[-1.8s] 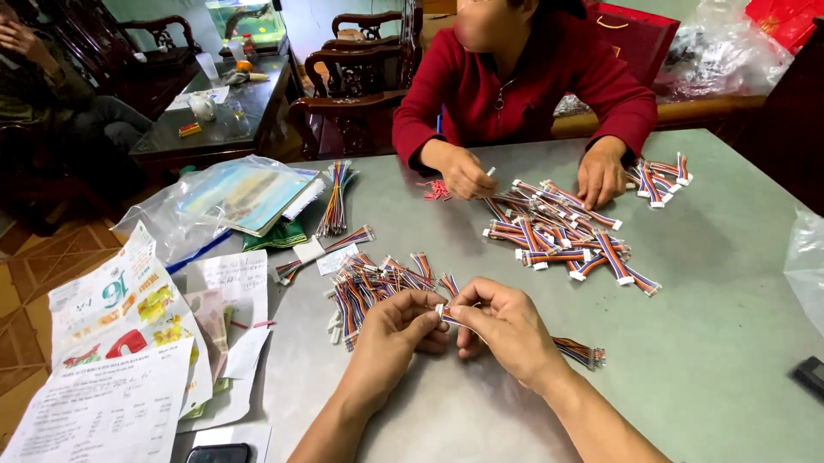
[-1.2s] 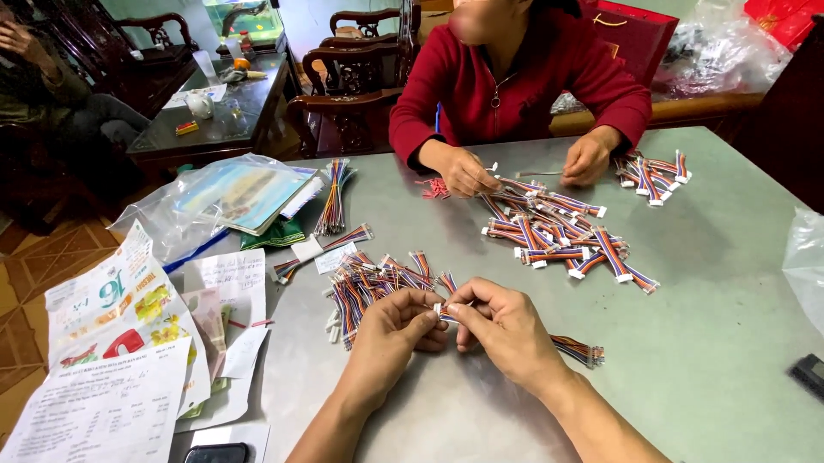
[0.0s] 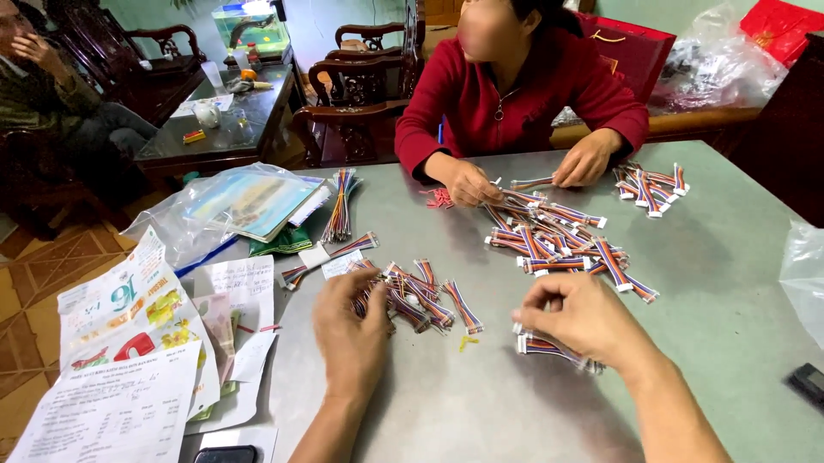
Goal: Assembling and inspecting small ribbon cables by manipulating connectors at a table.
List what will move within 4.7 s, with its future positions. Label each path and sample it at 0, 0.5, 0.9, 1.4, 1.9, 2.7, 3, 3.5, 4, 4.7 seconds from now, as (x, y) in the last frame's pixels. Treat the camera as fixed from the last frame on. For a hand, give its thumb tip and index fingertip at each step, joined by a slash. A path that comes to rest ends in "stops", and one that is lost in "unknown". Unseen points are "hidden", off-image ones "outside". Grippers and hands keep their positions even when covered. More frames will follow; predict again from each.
multicolored ribbon cable: (462, 306) (465, 300) (461, 286) (454, 289) (474, 288) (481, 304) (464, 298) (478, 315) (484, 306) (483, 314)
left hand: (381, 287)/(380, 275) (398, 320)/(397, 278) (406, 310)/(415, 294) (398, 307)/(399, 303) (423, 306)/(416, 280) (460, 333)/(460, 331) (456, 319)/(454, 337) (461, 343)/(452, 357) (459, 334)/(447, 349) (465, 337)/(453, 352)
right hand: (515, 318)/(532, 324) (469, 325)/(474, 313) (460, 302)/(474, 322) (464, 302)/(463, 311) (459, 302)/(467, 318) (463, 299)/(471, 310) (449, 315)/(449, 319) (452, 318)/(458, 322) (456, 304)/(464, 316) (476, 285)/(480, 301)

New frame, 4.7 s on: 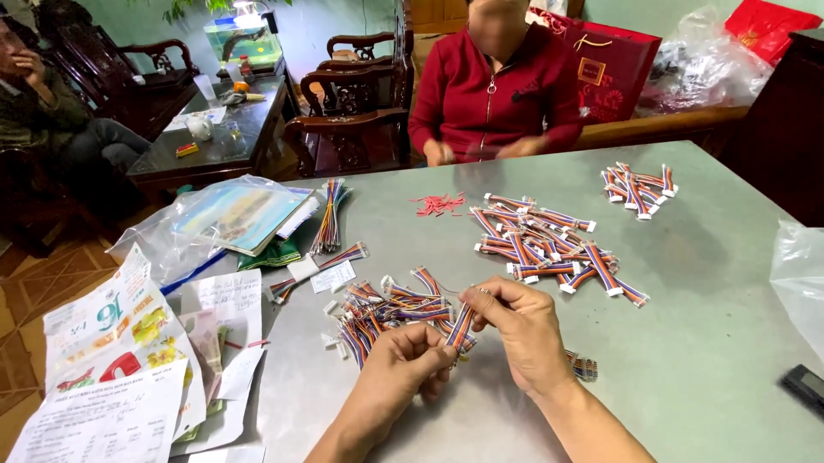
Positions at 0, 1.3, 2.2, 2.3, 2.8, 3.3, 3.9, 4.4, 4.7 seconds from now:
multicolored ribbon cable: (461, 327) (473, 295) (465, 307) (463, 306) (453, 312) (455, 313) (454, 320) stops
left hand: (454, 346)/(443, 362) (405, 345)/(411, 343) (431, 327)/(429, 320) (432, 324)/(434, 310) (424, 317)/(430, 304) (428, 319)/(433, 314) (429, 321)/(438, 307) (424, 323)/(436, 311) (432, 317)/(437, 321)
right hand: (464, 293)/(468, 309) (463, 300)/(472, 313) (454, 317)/(458, 319) (453, 317)/(457, 320) (444, 325)/(444, 325) (446, 325)/(448, 328) (443, 332)/(443, 331) (444, 325)/(450, 333) (441, 327)/(444, 335)

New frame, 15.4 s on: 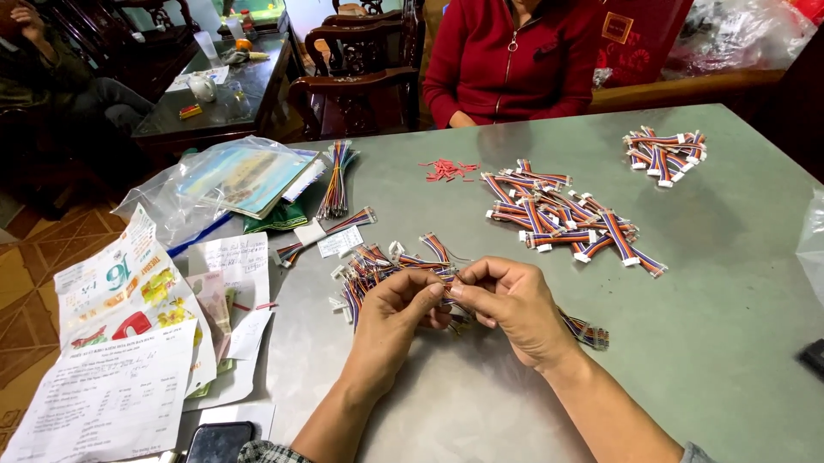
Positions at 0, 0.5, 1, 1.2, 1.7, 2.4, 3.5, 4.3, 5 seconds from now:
multicolored ribbon cable: (456, 287) (458, 288) (457, 290) (455, 290) (451, 290) (457, 289) (451, 292) (460, 304) (453, 292)

